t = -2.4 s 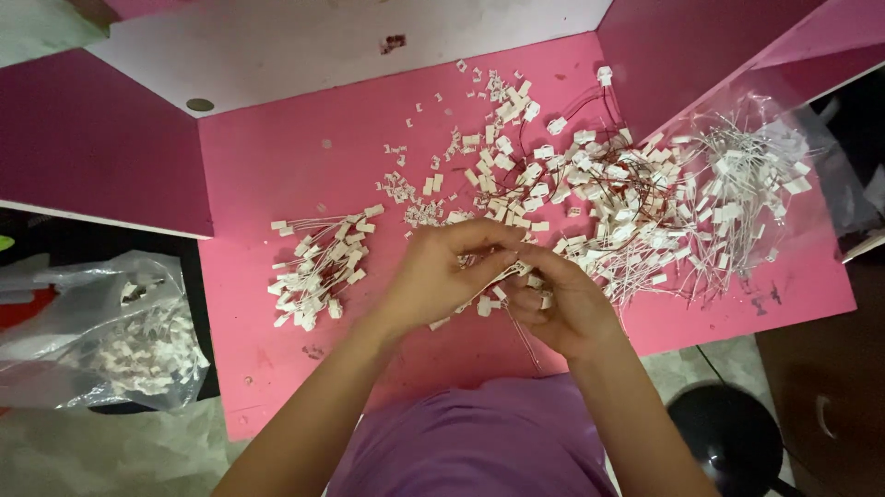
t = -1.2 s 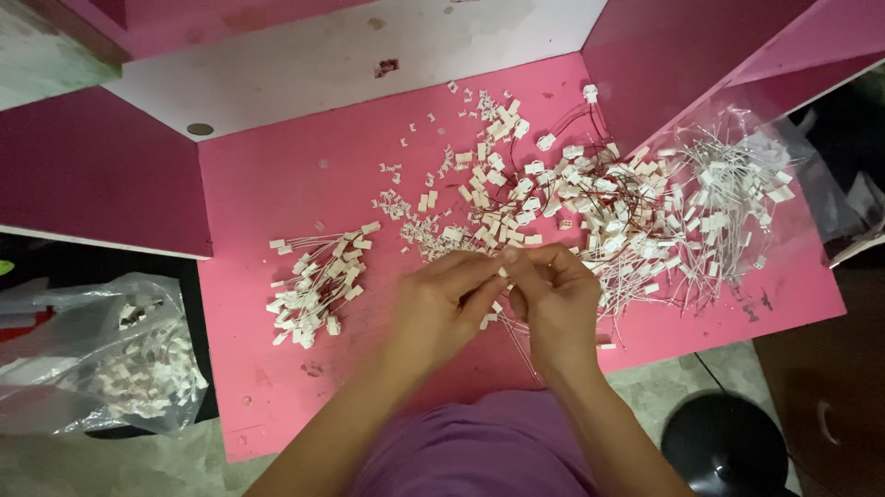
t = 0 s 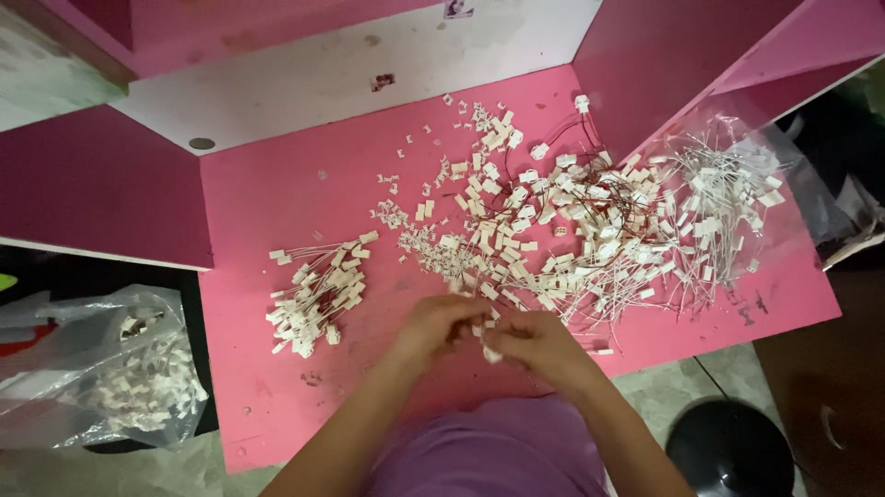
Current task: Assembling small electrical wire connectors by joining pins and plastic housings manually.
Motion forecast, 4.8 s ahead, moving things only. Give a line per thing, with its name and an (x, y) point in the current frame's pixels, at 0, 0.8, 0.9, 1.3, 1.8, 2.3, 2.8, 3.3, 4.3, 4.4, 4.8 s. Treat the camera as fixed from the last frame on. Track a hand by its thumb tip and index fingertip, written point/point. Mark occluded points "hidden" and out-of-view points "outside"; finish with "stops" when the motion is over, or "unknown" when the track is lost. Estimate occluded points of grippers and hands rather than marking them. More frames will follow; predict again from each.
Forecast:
white wire lead with connector: (484, 323) (520, 297) (527, 285) (531, 286) (508, 284) (485, 320) (492, 318) (500, 321) (500, 314) (500, 313) (497, 307)
small white connector housing: hidden hidden hidden hidden (544, 289) (510, 305) (522, 302) (522, 301) (518, 302) (515, 302) (501, 304)
small white connector housing: hidden hidden hidden hidden (554, 314) (551, 344) (563, 341) (555, 335) (546, 337) (543, 337) hidden
left hand: (481, 307)/(482, 313) (509, 290)/(514, 288) (514, 300)/(516, 297) (519, 302)/(518, 297) (501, 295)/(501, 295) (483, 326)/(481, 326) (485, 325)/(480, 328) (497, 335)/(484, 334) (496, 326)/(487, 327) stops
right hand: (490, 341)/(488, 350) (540, 296)/(527, 292) (547, 277)/(535, 277) (550, 279)/(539, 275) (550, 274)/(533, 256) (530, 306)/(510, 291) (544, 303)/(521, 292) (536, 294)/(519, 289) (529, 293)/(514, 290) (526, 295)/(512, 290) (510, 301)/(496, 294)

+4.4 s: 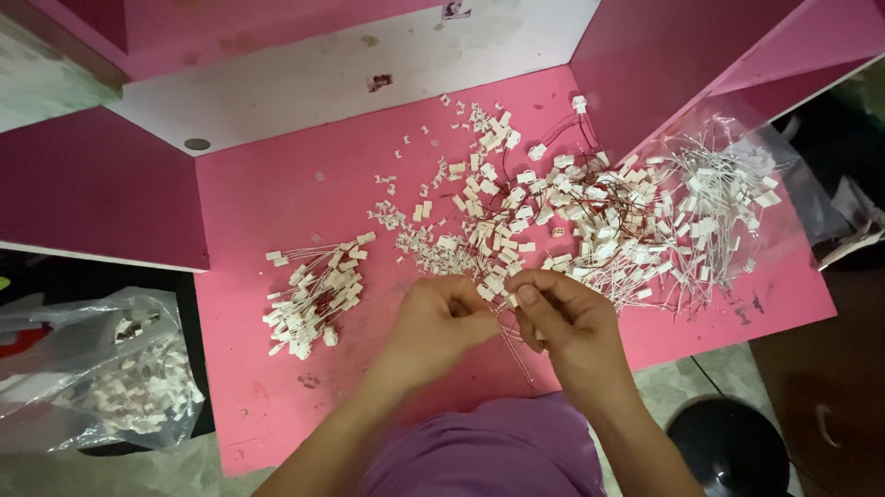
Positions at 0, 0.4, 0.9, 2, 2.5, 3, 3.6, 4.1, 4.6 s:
white wire lead with connector: (498, 311) (495, 305) (495, 300) (475, 303) (479, 311) (494, 298) stops
small white connector housing: (513, 300) (499, 302) (499, 298) (478, 311) (488, 307) (501, 302) stops
left hand: (492, 322)/(482, 324) (495, 317)/(487, 320) (494, 310)/(488, 312) (468, 296)/(465, 283) (488, 297)/(497, 286) (485, 304)/(492, 289) (494, 312)/(489, 290) stops
right hand: (524, 292)/(510, 288) (508, 299)/(494, 292) (509, 294)/(496, 288) (483, 297)/(470, 303) (505, 294)/(497, 307) (512, 295)/(506, 290) (518, 298)/(514, 294) (520, 297)/(518, 295) (516, 300)/(513, 301)

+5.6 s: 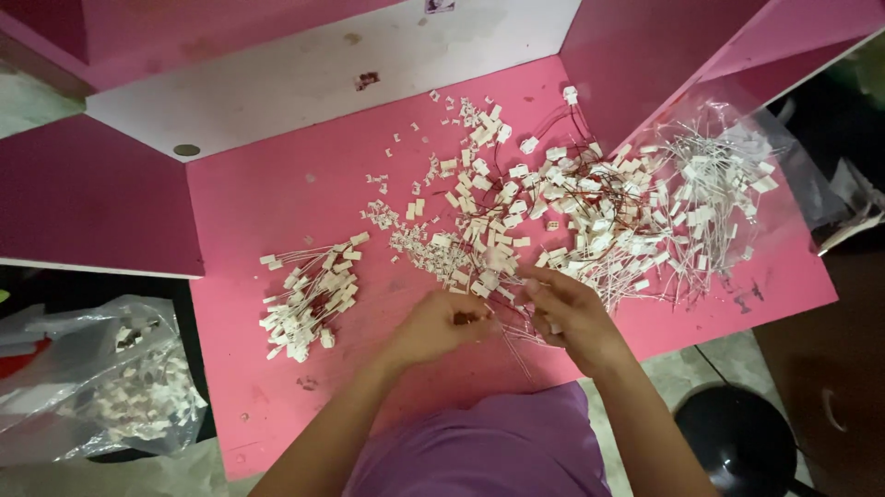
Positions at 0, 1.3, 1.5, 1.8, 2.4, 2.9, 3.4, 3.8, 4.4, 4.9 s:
white wire lead with connector: (503, 287) (470, 298) (464, 297) (486, 290) (511, 324) (465, 269) (488, 301) (480, 343) (478, 345) (461, 341)
red wire lead with white plug: hidden hidden (495, 338) (488, 398) (579, 423) (487, 397) (488, 350) (503, 360) (485, 347) (482, 351)
small white connector housing: (553, 327) hidden hidden (506, 339) (539, 367) hidden hidden hidden hidden hidden
left hand: (497, 330)/(493, 333) (448, 331)/(452, 327) (402, 261)/(414, 277) (471, 294)/(491, 280) (503, 337)/(524, 333) (459, 257)/(465, 264) (498, 296)/(498, 298) (485, 295)/(499, 297) stops
right hand: (532, 284)/(519, 272) (500, 284)/(495, 244) (504, 289)/(497, 267) (481, 328)/(469, 328) (517, 358)/(485, 339) (479, 326)/(469, 333) (519, 270)/(507, 267) (525, 265)/(517, 268) (528, 265)/(518, 266) (518, 271)/(513, 274)

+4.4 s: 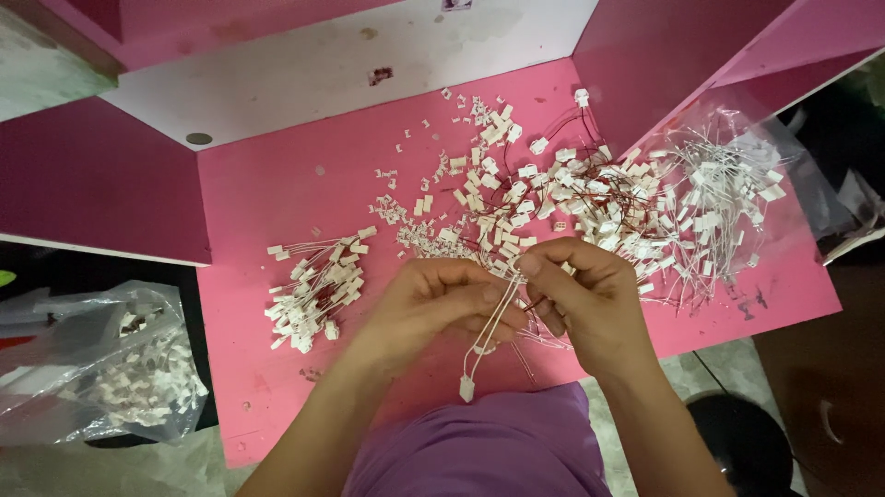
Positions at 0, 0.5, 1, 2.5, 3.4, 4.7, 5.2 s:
white wire lead with connector: (484, 338) (467, 334) (454, 331) (496, 293) (494, 291) stops
left hand: (493, 286)/(508, 296) (494, 284)/(503, 293) (491, 289)/(497, 298) (495, 299)/(483, 315) (494, 300)/(491, 309) (480, 302)/(476, 287) (484, 307)/(482, 290)
right hand: (535, 261)/(525, 262) (525, 267)/(520, 270) (522, 270)/(512, 276) (520, 265)/(488, 286) (524, 260)/(487, 270) (518, 268)/(498, 284) (504, 270)/(487, 292)

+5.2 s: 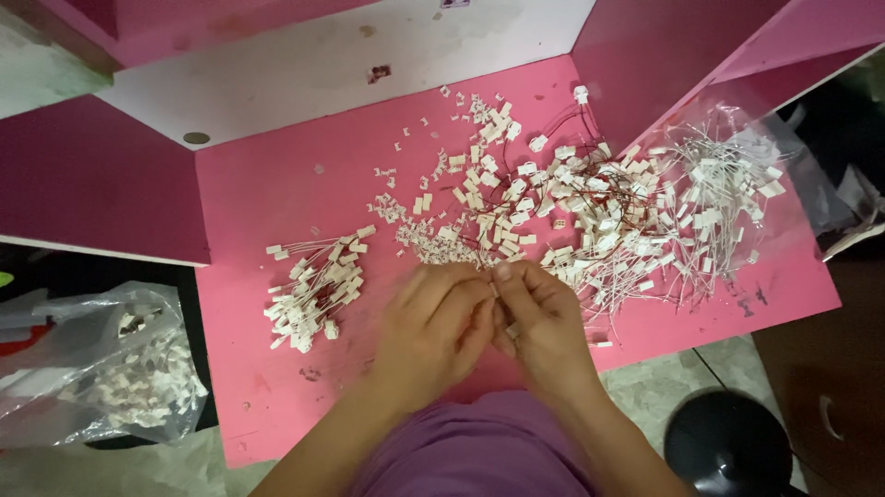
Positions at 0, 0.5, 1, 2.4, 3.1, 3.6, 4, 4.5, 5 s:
white wire lead with connector: (492, 289) (489, 291) (483, 291) (480, 320) (486, 311) (495, 300) (497, 299) (493, 298) (333, 285)
small white connector housing: (494, 289) (490, 294) (484, 295) (497, 280) (495, 280) (496, 293) (498, 295) (492, 296) (442, 295)
left hand: (487, 305)/(486, 287) (478, 306)/(477, 286) (477, 312)/(472, 296) (449, 277)/(440, 272) (481, 290)/(481, 279) (485, 303)/(493, 283) (489, 308)/(492, 286) (489, 307)/(490, 286) (347, 282)/(333, 265)
right hand: (507, 268)/(489, 290) (498, 270)/(486, 295) (492, 271)/(479, 297) (504, 295)/(502, 316) (498, 297)/(488, 302) (510, 286)/(504, 285) (513, 283)/(514, 291) (504, 284)/(501, 291) (495, 284)/(506, 275)

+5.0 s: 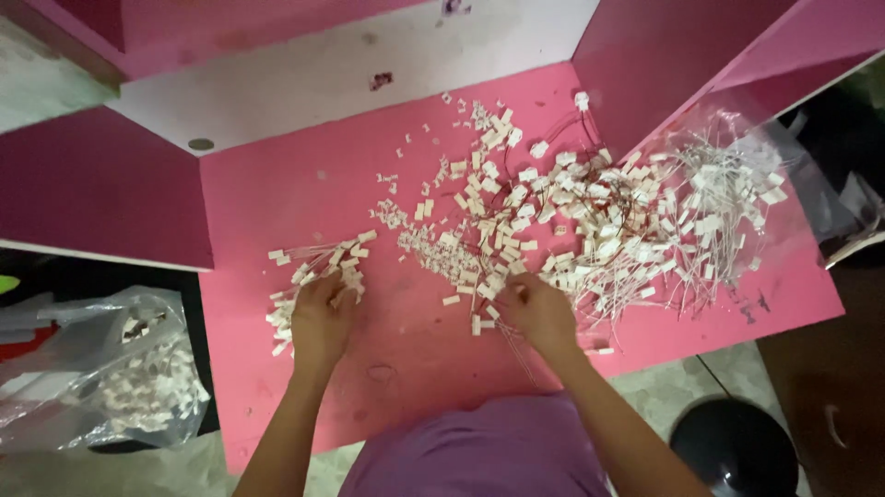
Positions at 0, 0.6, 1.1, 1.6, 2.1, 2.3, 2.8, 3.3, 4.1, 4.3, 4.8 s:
white wire lead with connector: (336, 297) (355, 344) stops
red wire lead with white plug: hidden (492, 303) (482, 311) (477, 335) (480, 362) (487, 355) (466, 338) (444, 344) (443, 354) (442, 358) (445, 361)
small white connector housing: (444, 307) (385, 306) (385, 306) (385, 306) (385, 306) (385, 306) (385, 306) hidden hidden hidden hidden
small white connector housing: hidden hidden (520, 349) (510, 372) hidden hidden hidden (526, 279) (513, 296) (522, 298) (523, 293)
small white connector housing: hidden hidden (532, 356) (524, 378) hidden hidden hidden (515, 290) (535, 296) (540, 298) (554, 302)
left hand: (350, 293)/(337, 276) (480, 290)/(503, 288) (485, 292)/(486, 290) (472, 265)/(476, 267) (502, 300)/(497, 304) (501, 297)/(497, 300) (489, 294)/(495, 289) (466, 294)/(461, 300) (475, 305)/(471, 310) stops
right hand: (497, 294)/(508, 285) (501, 296)/(484, 287) (494, 306)/(486, 325) (488, 337)/(478, 358) (517, 275)/(506, 271) (519, 271)/(510, 269) (526, 268)/(514, 269) (532, 284)/(505, 260) (521, 307)/(514, 286) (526, 312)/(516, 287) (531, 301)/(523, 278)

